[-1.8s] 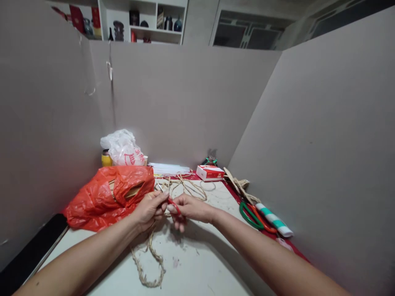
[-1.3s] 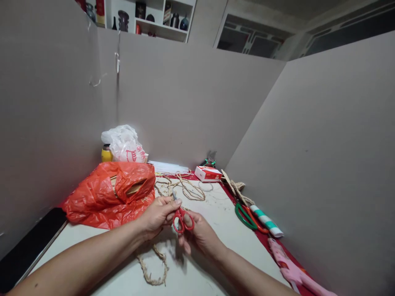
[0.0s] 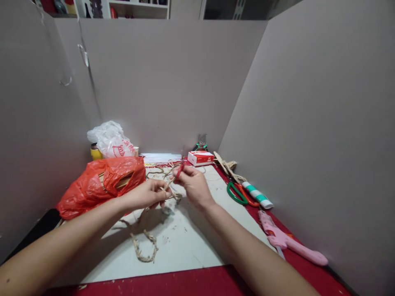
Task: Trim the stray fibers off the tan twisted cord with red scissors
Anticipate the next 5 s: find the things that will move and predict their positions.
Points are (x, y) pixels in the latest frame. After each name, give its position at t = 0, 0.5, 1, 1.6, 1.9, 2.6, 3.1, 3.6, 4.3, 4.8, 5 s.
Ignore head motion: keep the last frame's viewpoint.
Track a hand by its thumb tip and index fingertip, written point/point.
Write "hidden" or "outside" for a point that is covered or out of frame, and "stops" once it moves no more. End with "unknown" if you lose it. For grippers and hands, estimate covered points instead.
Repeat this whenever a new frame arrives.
small red-handled scissors: (181, 165) (222, 138) (186, 151) (165, 170) (166, 173) (165, 173) (164, 176) (158, 184) stops
tan twisted cord: (167, 192) (166, 151) (173, 192) (141, 216) (142, 220) (145, 220) (144, 215) (144, 213) stops
left hand: (173, 196)/(169, 200) (120, 157)/(130, 154) (151, 188)/(152, 181) (162, 186)/(161, 192) (160, 188)/(162, 186) (162, 189)/(161, 195) (154, 181)/(155, 182) (150, 178)/(151, 179) stops
right hand: (172, 171)/(174, 172) (210, 138)/(214, 141) (177, 157)/(176, 158) (160, 175)/(163, 179) (162, 177)/(164, 182) (162, 179)/(163, 182) (162, 182)/(166, 184) (160, 191)/(167, 188) (163, 187)/(168, 191) (161, 189)/(167, 190) (163, 186)/(168, 190)

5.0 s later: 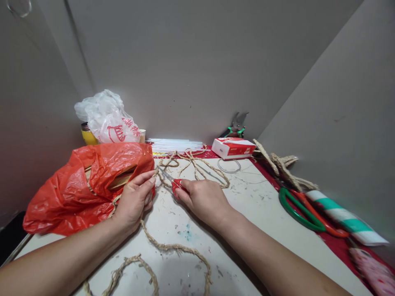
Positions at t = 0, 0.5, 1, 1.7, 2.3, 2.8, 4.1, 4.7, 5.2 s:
small red-handled scissors: (172, 182) (171, 184) (179, 173) (192, 162) (173, 183) (174, 183) (179, 184) (176, 186) (175, 186)
tan twisted cord: (146, 233) (146, 232) (152, 236) (149, 237) (152, 226) (150, 232) (152, 220) (156, 221) (155, 221)
left hand: (158, 178)/(157, 173) (159, 179)/(158, 174) (170, 192)/(178, 197) (173, 197)/(177, 193) (160, 182)/(161, 174) (162, 183)/(161, 175) (158, 177)/(157, 176) (161, 182)/(161, 179) (161, 182)/(159, 178)
right hand: (177, 189)/(183, 193) (175, 191)/(182, 194) (174, 181)/(177, 187) (188, 171)/(193, 180) (177, 194)/(184, 187) (178, 191)/(188, 192) (182, 191)/(188, 184) (178, 194)/(186, 189) (179, 194)/(190, 198)

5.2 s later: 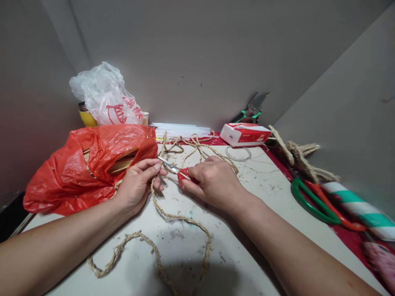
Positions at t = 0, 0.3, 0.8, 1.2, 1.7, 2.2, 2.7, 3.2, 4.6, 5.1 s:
small red-handled scissors: (178, 172) (187, 164) (189, 158) (197, 152) (200, 150) (200, 149) (177, 170) (198, 151) (230, 132) (230, 132)
tan twisted cord: (157, 206) (153, 207) (144, 222) (183, 186) (158, 207) (153, 199) (153, 198) (152, 195) (164, 178) (170, 189)
left hand: (163, 167)/(162, 163) (164, 166)/(164, 163) (180, 189)/(182, 187) (181, 192)/(182, 194) (182, 188)/(184, 194) (171, 172)/(173, 170) (164, 164)/(164, 161) (162, 166)/(165, 161) (167, 168)/(175, 179) (180, 186)/(178, 192)
right hand: (182, 180)/(194, 184) (188, 171)/(200, 182) (181, 166)/(186, 175) (187, 161)/(196, 172) (192, 157)/(202, 172) (193, 160)/(204, 171) (182, 180)/(189, 177) (192, 155)/(197, 171) (220, 138)/(221, 145) (217, 139)/(220, 147)

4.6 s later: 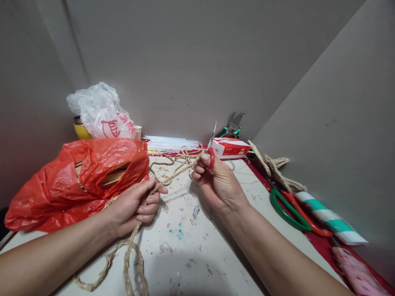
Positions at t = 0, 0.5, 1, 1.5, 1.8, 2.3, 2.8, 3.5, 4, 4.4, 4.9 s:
small red-handled scissors: (211, 149) (210, 150) (178, 177) (168, 184) (167, 186) (171, 183) (169, 184) (170, 182) (174, 176) (174, 174) (187, 164)
tan twisted cord: (154, 191) (160, 201) (147, 220) (147, 221) (146, 221) (147, 217) (146, 221) (147, 218) (148, 221) (151, 234) (152, 228)
left hand: (158, 181)/(164, 192) (168, 198)/(167, 205) (154, 179)/(154, 177) (153, 178)/(152, 177) (151, 179)/(151, 178) (151, 177)/(150, 176) (154, 178)/(154, 174) (151, 176)/(153, 172) (155, 180)/(158, 175) (167, 197)/(171, 190) (168, 195)/(169, 193)
right hand: (202, 154)/(205, 160) (200, 155)/(203, 162) (178, 186)/(186, 190) (172, 193)/(179, 188) (171, 195)/(179, 195) (173, 191)/(185, 196) (172, 193)/(184, 196) (174, 190)/(184, 198) (175, 184)/(182, 196) (170, 181)/(171, 187) (178, 173)/(185, 183)

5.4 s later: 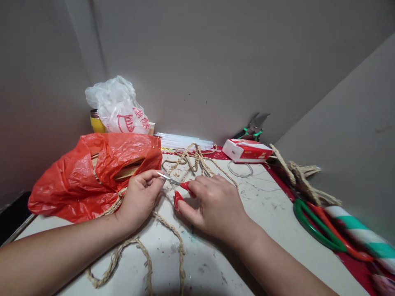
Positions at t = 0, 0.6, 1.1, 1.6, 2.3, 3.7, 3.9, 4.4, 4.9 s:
small red-handled scissors: (177, 187) (179, 185) (176, 186) (184, 179) (186, 176) (180, 183) (180, 183) (191, 173) (202, 165)
tan twisted cord: (160, 219) (158, 213) (158, 212) (159, 211) (159, 217) (161, 206) (162, 206) (161, 218) (169, 221)
left hand: (169, 177)/(167, 180) (165, 173)/(164, 173) (166, 173)/(163, 171) (166, 171)/(164, 171) (167, 177)/(169, 170) (169, 174)/(167, 172) (170, 176)/(167, 172) (183, 187)/(188, 196) (189, 199)/(189, 206)
right hand: (182, 198)/(191, 197) (180, 197)/(190, 193) (179, 196)/(189, 202) (186, 188)/(196, 197) (188, 184)/(194, 195) (183, 194)/(189, 193) (184, 190)/(192, 197) (187, 181)/(185, 188) (195, 173)/(199, 182)

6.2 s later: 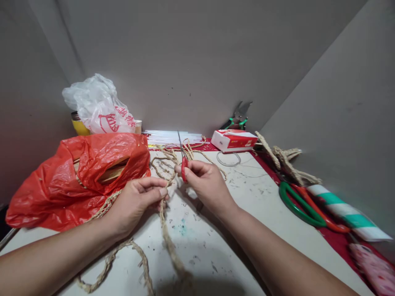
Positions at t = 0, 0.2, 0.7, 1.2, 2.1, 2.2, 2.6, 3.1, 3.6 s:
small red-handled scissors: (183, 161) (178, 174) (169, 179) (172, 176) (171, 178) (171, 179) (173, 173) (178, 164) (183, 162)
tan twisted cord: (162, 214) (158, 209) (156, 207) (154, 206) (141, 208) (141, 208) (141, 208) (160, 211) (160, 210)
left hand: (169, 190)/(168, 186) (161, 180)/(161, 176) (155, 175)/(156, 171) (154, 174)/(155, 168) (156, 178)/(156, 170) (156, 178)/(156, 170) (156, 178)/(158, 169) (167, 189)/(167, 179) (168, 187)/(167, 189)
right hand: (179, 170)/(186, 180) (178, 181)/(186, 185) (173, 188)/(181, 185) (176, 184)/(186, 192) (176, 189)/(186, 191) (175, 189)/(186, 192) (177, 181)/(186, 191) (175, 173)/(181, 184) (177, 169)/(181, 178)

